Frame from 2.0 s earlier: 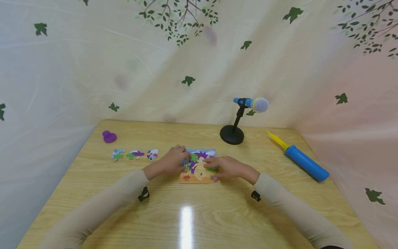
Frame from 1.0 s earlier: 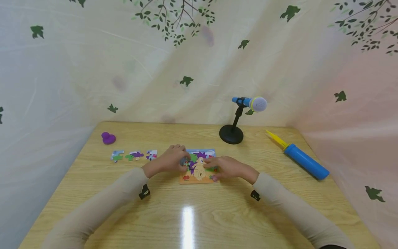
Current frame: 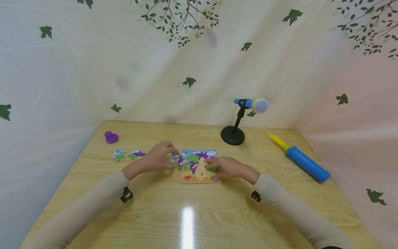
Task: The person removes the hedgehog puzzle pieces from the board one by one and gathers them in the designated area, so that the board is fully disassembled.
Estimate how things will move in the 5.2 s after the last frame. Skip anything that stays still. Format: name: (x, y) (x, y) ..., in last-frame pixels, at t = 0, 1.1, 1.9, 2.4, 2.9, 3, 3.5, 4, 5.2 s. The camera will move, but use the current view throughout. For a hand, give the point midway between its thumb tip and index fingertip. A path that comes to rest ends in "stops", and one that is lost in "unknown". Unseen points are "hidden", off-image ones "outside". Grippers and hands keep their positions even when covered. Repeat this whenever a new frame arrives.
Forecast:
green and purple puzzle edge piece: (179, 160) (120, 169) (117, 170) stops
left hand: (177, 161) (119, 170) (117, 172) (119, 172) (146, 168) (155, 167) (194, 165) (202, 165) (204, 166)

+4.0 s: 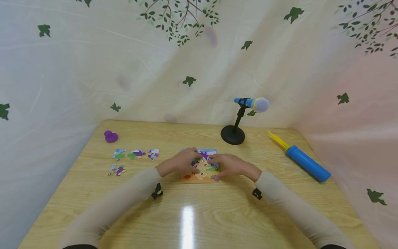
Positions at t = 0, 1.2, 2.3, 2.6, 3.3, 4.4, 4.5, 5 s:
beige hedgehog body puzzle center piece: (200, 165) (201, 165) (202, 164) (201, 164) (200, 164) (138, 166) (135, 168) (132, 169)
left hand: (202, 165) (204, 165) (204, 165) (201, 161) (201, 159) (142, 162) (139, 163) (136, 166)

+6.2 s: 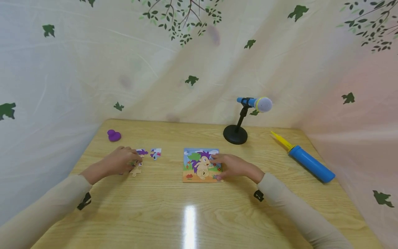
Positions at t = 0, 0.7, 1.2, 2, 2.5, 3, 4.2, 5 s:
left hand: (138, 165) (151, 159) (197, 161) (211, 165) (211, 165) (210, 162) stops

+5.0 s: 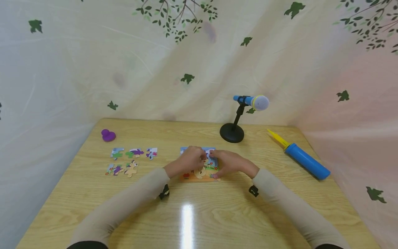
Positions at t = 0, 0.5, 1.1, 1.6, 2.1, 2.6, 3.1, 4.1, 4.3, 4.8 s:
light blue and beige puzzle edge piece: (210, 163) (210, 163) (209, 163) (196, 159) (166, 160) (150, 165) (149, 166) hidden hidden (148, 165)
left hand: (205, 161) (204, 162) (203, 163) (191, 160) (161, 161) (145, 166) (142, 168) (168, 164) (180, 167) (193, 174)

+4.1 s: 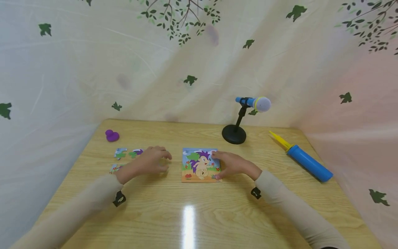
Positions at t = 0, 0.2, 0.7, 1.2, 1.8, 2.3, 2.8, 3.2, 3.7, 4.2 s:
left hand: (170, 164) (183, 167) (195, 174) (197, 175) (197, 175) (197, 175) (194, 172) stops

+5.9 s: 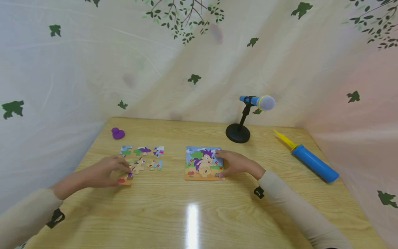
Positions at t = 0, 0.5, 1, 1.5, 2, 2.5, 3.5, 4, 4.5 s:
orange puzzle corner piece with red apple: (125, 179) (116, 184) stops
left hand: (128, 179) (120, 186) (118, 186) (122, 182) (157, 168) (196, 171) (204, 173) stops

